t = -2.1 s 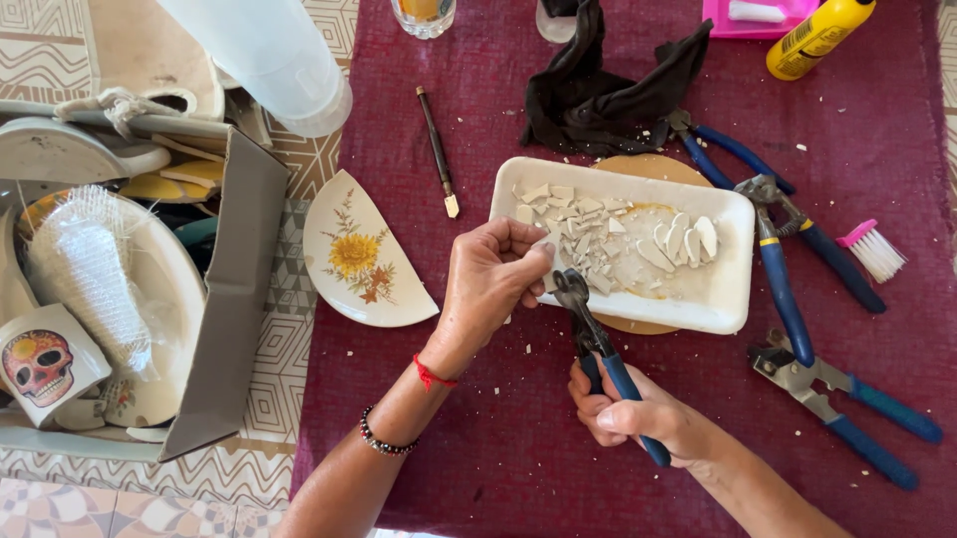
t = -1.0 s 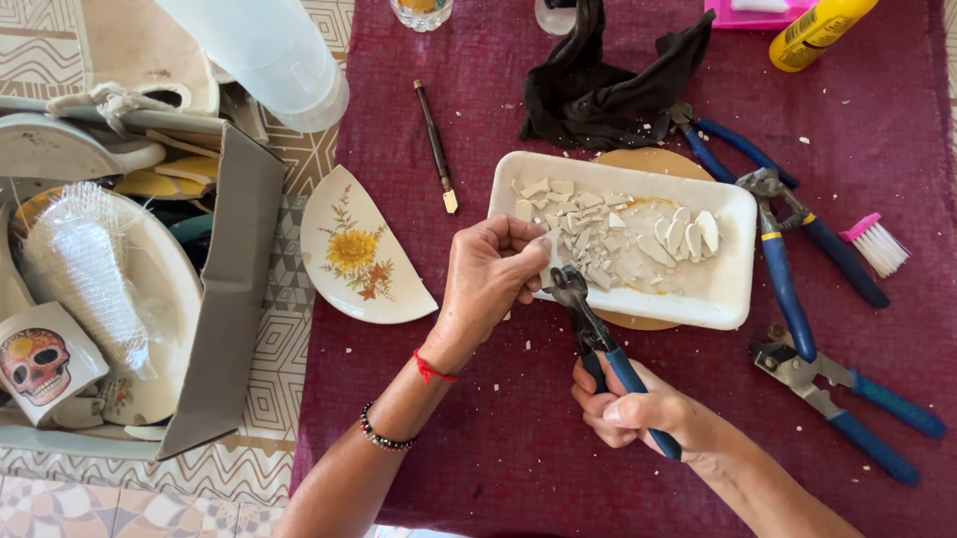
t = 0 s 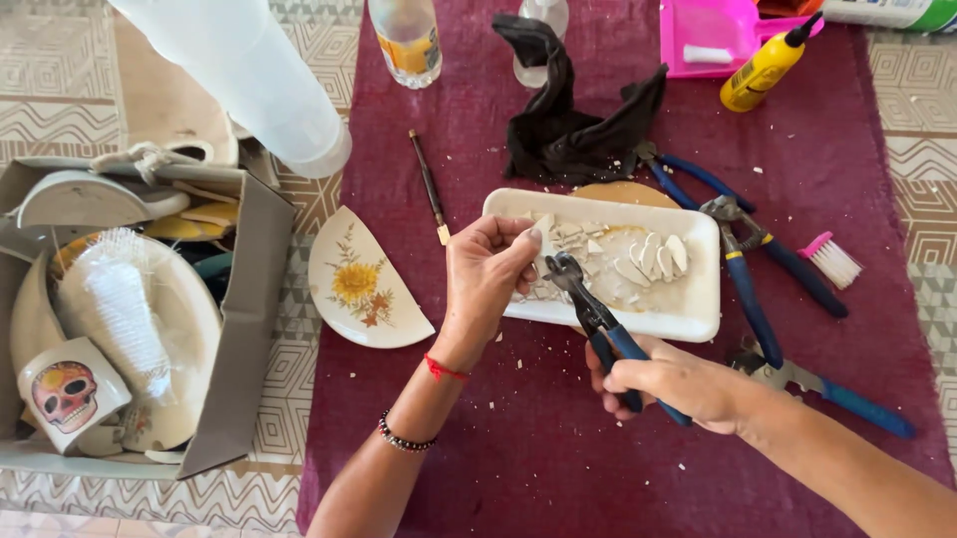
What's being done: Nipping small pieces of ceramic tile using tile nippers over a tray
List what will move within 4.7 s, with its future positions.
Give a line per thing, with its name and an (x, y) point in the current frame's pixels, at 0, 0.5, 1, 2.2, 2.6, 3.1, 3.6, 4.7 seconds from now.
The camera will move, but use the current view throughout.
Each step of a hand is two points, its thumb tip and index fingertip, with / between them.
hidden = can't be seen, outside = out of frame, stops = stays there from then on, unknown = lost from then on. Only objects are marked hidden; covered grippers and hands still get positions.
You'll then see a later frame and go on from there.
small white ceramic shard: (543, 236) (531, 246) (532, 234) (537, 237) (542, 245) (550, 259) (547, 259) (555, 265)
left hand: (537, 235)/(535, 232) (529, 245)/(529, 241) (520, 234)/(518, 231) (541, 253)/(520, 246) (549, 261)/(534, 243) (561, 273)/(547, 253) (556, 274)/(545, 251) (565, 283)/(553, 259)
right hand: (607, 385)/(594, 383) (590, 391)/(580, 376) (610, 399)/(585, 378) (618, 392)/(573, 358) (603, 398)/(570, 358) (609, 400)/(574, 363) (604, 394)/(586, 375) (612, 412)/(592, 388)

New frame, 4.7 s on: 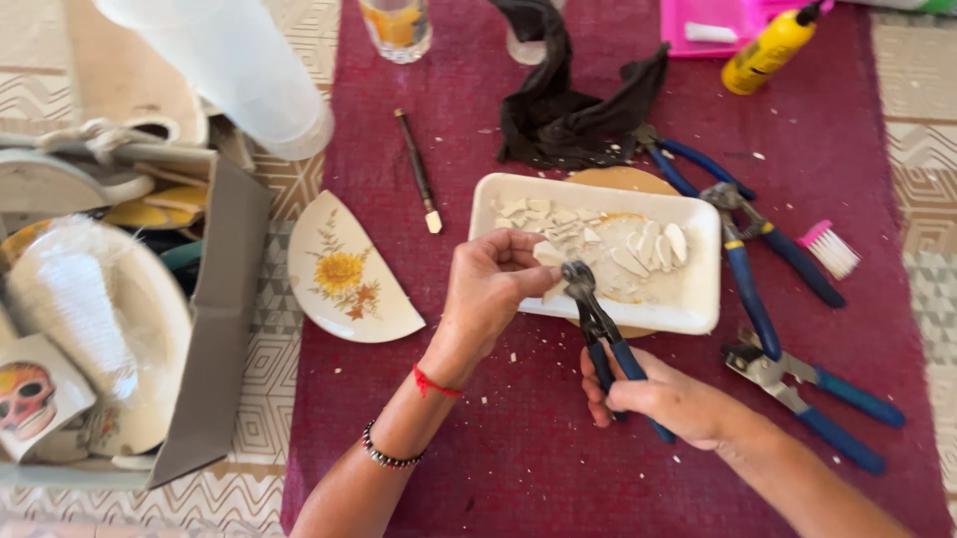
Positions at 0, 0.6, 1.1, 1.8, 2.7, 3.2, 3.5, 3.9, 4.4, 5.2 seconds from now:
blue-handled wheeled tile nippers: (598, 327) (600, 317) (609, 305) (600, 321) (599, 326) (593, 330) (595, 335) (598, 338) (596, 342) (595, 334)
small white ceramic shard: (549, 253) (543, 249) (543, 241) (553, 256) (554, 267) (551, 272) (553, 275) (555, 278) (551, 276) (548, 274)
left hand: (559, 272)/(547, 246) (555, 265)/(540, 242) (547, 252)/(549, 231) (557, 265)/(557, 249) (559, 278)/(542, 227) (555, 286)/(546, 245) (556, 287)/(561, 268) stops
right hand: (607, 405)/(586, 380) (608, 385)/(601, 370) (608, 377)/(597, 358) (616, 401)/(566, 364) (621, 407)/(581, 374) (613, 409)/(585, 384) (615, 418)/(574, 389) (619, 422)/(569, 394) (617, 429)/(569, 391) (621, 420)/(580, 390)

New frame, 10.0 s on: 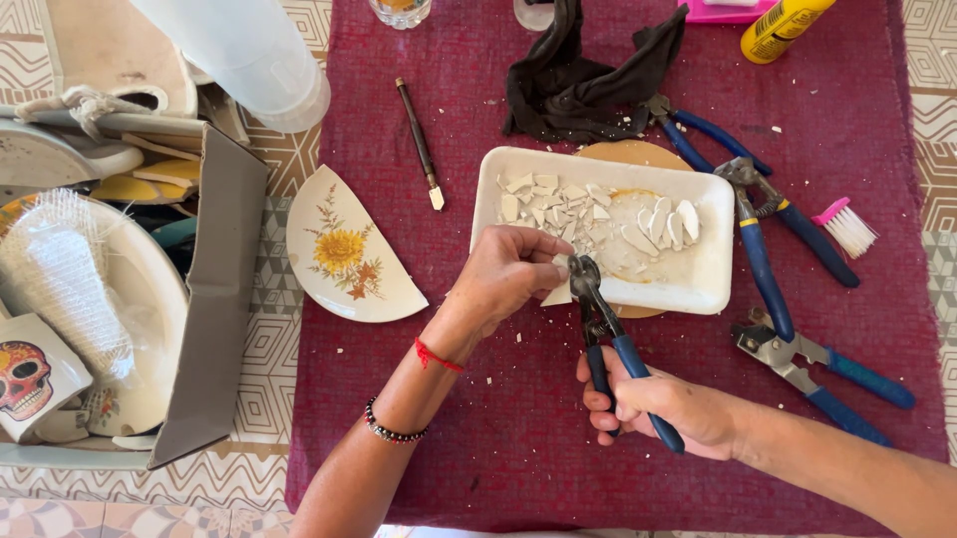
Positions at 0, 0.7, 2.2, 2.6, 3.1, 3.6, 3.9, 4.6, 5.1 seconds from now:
blue-handled wheeled tile nippers: (603, 326) (615, 312) (680, 237) (692, 232) (694, 231) (603, 293) (598, 292) (594, 299) (628, 269)
triangular white ceramic shard: (558, 296) (558, 296) (587, 278) (580, 265) (588, 242) (548, 203) (551, 206) (549, 214) (538, 193)
left hand: (564, 275)/(574, 261) (567, 269)/(569, 221) (580, 275)/(589, 231) (581, 264)/(575, 233) (592, 258)/(595, 230) (544, 216)/(533, 208) (549, 218)/(539, 214) (547, 222)/(536, 217) (541, 210)/(541, 212)
right hand: (618, 415)/(584, 384) (623, 397)/(600, 375) (603, 286)/(623, 262) (603, 290)/(630, 262) (610, 291)/(631, 263) (610, 363)/(572, 345) (620, 369)/(562, 344) (603, 372)/(578, 363) (627, 341)/(594, 319)

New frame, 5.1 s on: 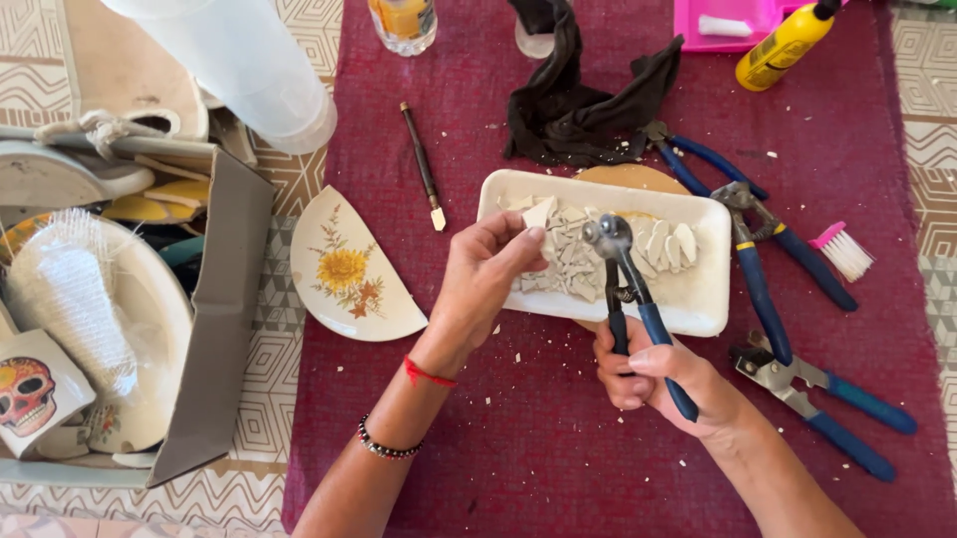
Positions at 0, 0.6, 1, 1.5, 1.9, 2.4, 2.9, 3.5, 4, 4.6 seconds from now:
blue-handled wheeled tile nippers: (627, 291) (639, 287) (634, 293) (627, 299) (618, 304) (613, 312) (608, 310) (604, 313) (602, 318) (599, 323)
triangular white ceramic shard: (538, 215) (552, 227) (552, 236) (557, 239) (549, 237) (563, 248) (559, 249) (554, 255) stops
left hand: (541, 232)/(541, 234) (564, 260)/(540, 254) (575, 257)/(558, 217) (563, 250)/(561, 227) (559, 248)/(552, 232) (570, 264)/(558, 258) (567, 266)/(556, 259) (560, 269)/(549, 262) (556, 276)/(541, 276) (557, 273)/(542, 273)
right hand: (626, 363)/(593, 340) (640, 367)/(597, 334) (639, 380)/(590, 343) (633, 390)/(587, 348) (624, 401)/(579, 356) (623, 406)/(578, 360) (613, 396)/(583, 364) (613, 395)/(589, 366) (621, 391)/(600, 375) (613, 400)/(583, 380)

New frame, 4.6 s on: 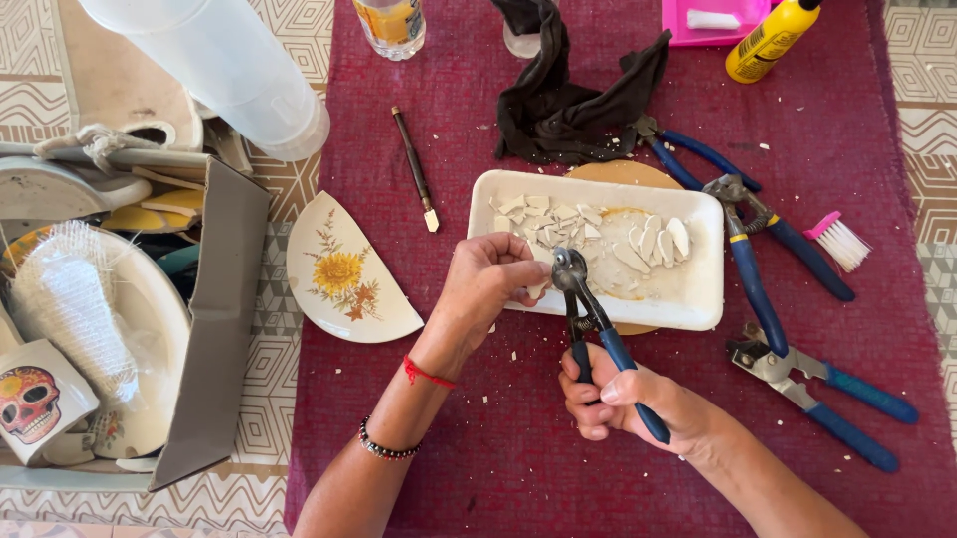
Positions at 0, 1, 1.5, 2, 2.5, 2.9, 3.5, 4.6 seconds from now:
triangular white ceramic shard: (541, 257) (536, 257) (547, 242) (519, 254) (534, 235) (539, 250) (539, 253) (534, 257)
left hand: (548, 272)/(532, 272) (538, 273)/(528, 272) (545, 259)/(551, 239) (538, 271)/(536, 245) (542, 250)/(531, 230) (541, 247)/(529, 236) (542, 249)/(531, 234) (538, 251)/(525, 240)

